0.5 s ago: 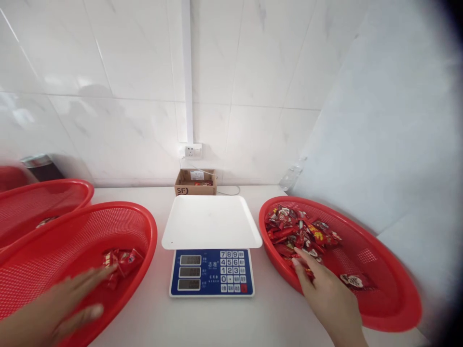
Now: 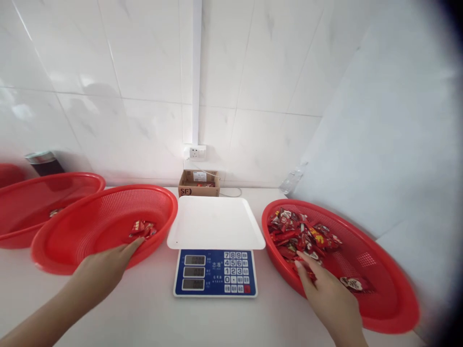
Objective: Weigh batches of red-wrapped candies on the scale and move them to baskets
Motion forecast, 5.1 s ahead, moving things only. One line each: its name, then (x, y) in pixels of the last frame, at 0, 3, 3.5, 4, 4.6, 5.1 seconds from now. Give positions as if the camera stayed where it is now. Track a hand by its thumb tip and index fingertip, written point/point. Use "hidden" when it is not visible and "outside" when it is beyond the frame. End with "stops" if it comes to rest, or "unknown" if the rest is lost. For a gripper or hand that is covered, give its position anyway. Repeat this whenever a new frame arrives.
red plastic basket: (107, 227) (99, 205) stops
round pink-white cartoon candy packet: hidden (318, 221) (318, 215) (228, 203) (203, 216) (203, 216)
small red candy with round emblem: hidden (322, 248) (317, 240) (238, 225) (227, 232) (228, 232)
right hand: (300, 264)/(297, 254) (323, 219)/(319, 225) (322, 212)/(320, 217) (234, 199)/(234, 202) (234, 205)/(235, 202) (230, 231)/(230, 226)

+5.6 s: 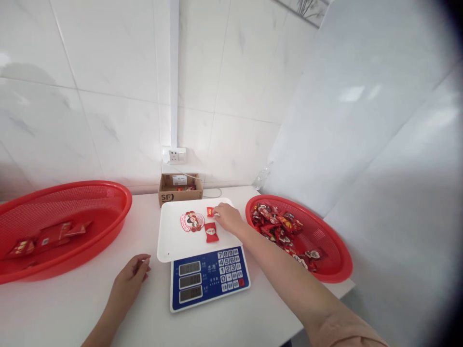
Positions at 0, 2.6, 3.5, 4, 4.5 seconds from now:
large red packet with yellow lettering: hidden (273, 213) (223, 213) (305, 251) hidden
right hand: (216, 215)/(213, 216) (282, 214)/(283, 213) (236, 208)/(230, 205) (309, 234)/(306, 232) (265, 237)/(276, 241)

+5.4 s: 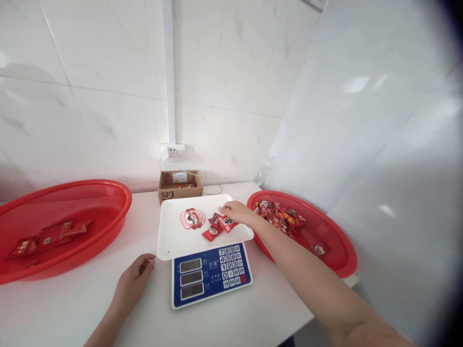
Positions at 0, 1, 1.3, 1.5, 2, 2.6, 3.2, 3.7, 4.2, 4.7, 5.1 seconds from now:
red packet with black-and-white lettering: (226, 222) (195, 228) stops
dark red candy with white label: hidden hidden hidden hidden hidden hidden hidden hidden hidden (282, 213) (230, 218)
right hand: (217, 210)/(223, 216) (272, 244)/(270, 237) (272, 247)/(269, 239) (273, 247)/(270, 240) (272, 247)/(269, 240) (272, 247)/(269, 240) (279, 247)/(268, 236) (301, 229)/(291, 226) (275, 242)/(268, 234) (275, 219)/(276, 212) (226, 226)/(226, 214)

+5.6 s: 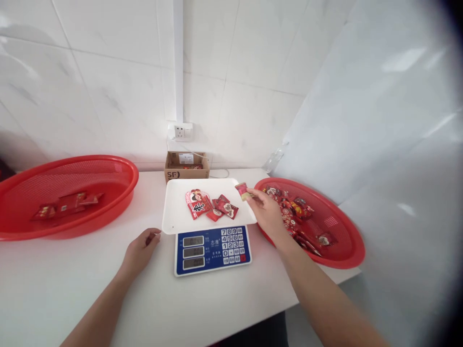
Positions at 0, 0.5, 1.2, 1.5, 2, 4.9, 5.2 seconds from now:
red plastic basket with sticker: (5, 184) (5, 184) (5, 184) (5, 184) (5, 184) hidden (78, 204)
red and gold candy: (243, 192) (241, 209) (215, 205) stops
right hand: (247, 197)/(245, 190) (244, 215)/(243, 207) (275, 224)/(273, 214) (279, 231)/(275, 227) stops

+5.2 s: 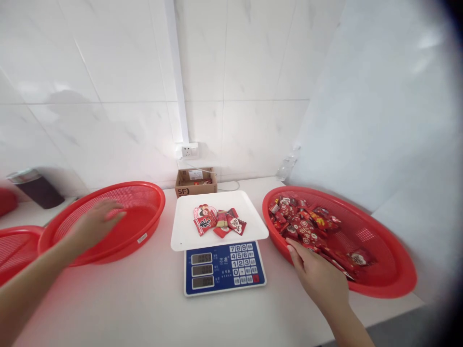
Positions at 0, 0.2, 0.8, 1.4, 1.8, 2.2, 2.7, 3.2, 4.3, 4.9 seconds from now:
small red candy with round emblem: (221, 231) (221, 231) (221, 231) (221, 231) (221, 231) (221, 231) (221, 231) (214, 221) (174, 201) (141, 221)
red packet with black-and-white lettering: (205, 224) (205, 224) (157, 204) hidden hidden hidden hidden hidden hidden hidden
red and gold candy: (221, 221) (221, 221) (221, 221) (221, 221) (221, 221) (225, 220) hidden hidden hidden (128, 229)
left hand: (135, 212)/(137, 210) (191, 222)/(193, 214) (162, 206)/(168, 202) (197, 208)/(199, 200) (184, 211)/(186, 204) (226, 227)/(231, 216) (198, 215)/(206, 215) (210, 227)/(212, 230) (170, 211)/(174, 216) (155, 252)/(159, 244)
right hand: (293, 249)/(289, 241) (293, 248)/(288, 241) (294, 250)/(287, 242) (295, 251)/(288, 242) (293, 250)/(288, 243) (294, 250)/(288, 242) (295, 251)/(288, 242) (294, 251)/(288, 242) (294, 252)/(289, 242) (251, 235)/(245, 225)

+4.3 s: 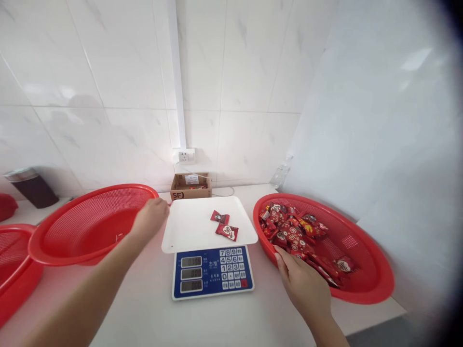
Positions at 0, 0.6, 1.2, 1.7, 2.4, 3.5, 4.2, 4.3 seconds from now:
small red candy with round emblem: (168, 204) (135, 223) stops
small red candy with dark picture: (220, 218) (220, 218) (213, 217) (169, 199) (122, 208) stops
dark red candy with white label: (228, 231) (227, 231) (196, 213) (174, 201) hidden hidden hidden hidden
red packet with white floral pattern: hidden hidden hidden hidden hidden (283, 207) (217, 212) (218, 215)
left hand: (163, 214)/(167, 219) (146, 253)/(149, 245) (146, 253)/(151, 250) (149, 254)/(156, 253) unknown
right hand: (280, 257)/(276, 248) (239, 239)/(235, 230) (220, 221)/(216, 219) (162, 205)/(165, 200) (277, 236)/(276, 214) (286, 209)/(283, 197) (221, 212)/(217, 200) (221, 213)/(217, 202)

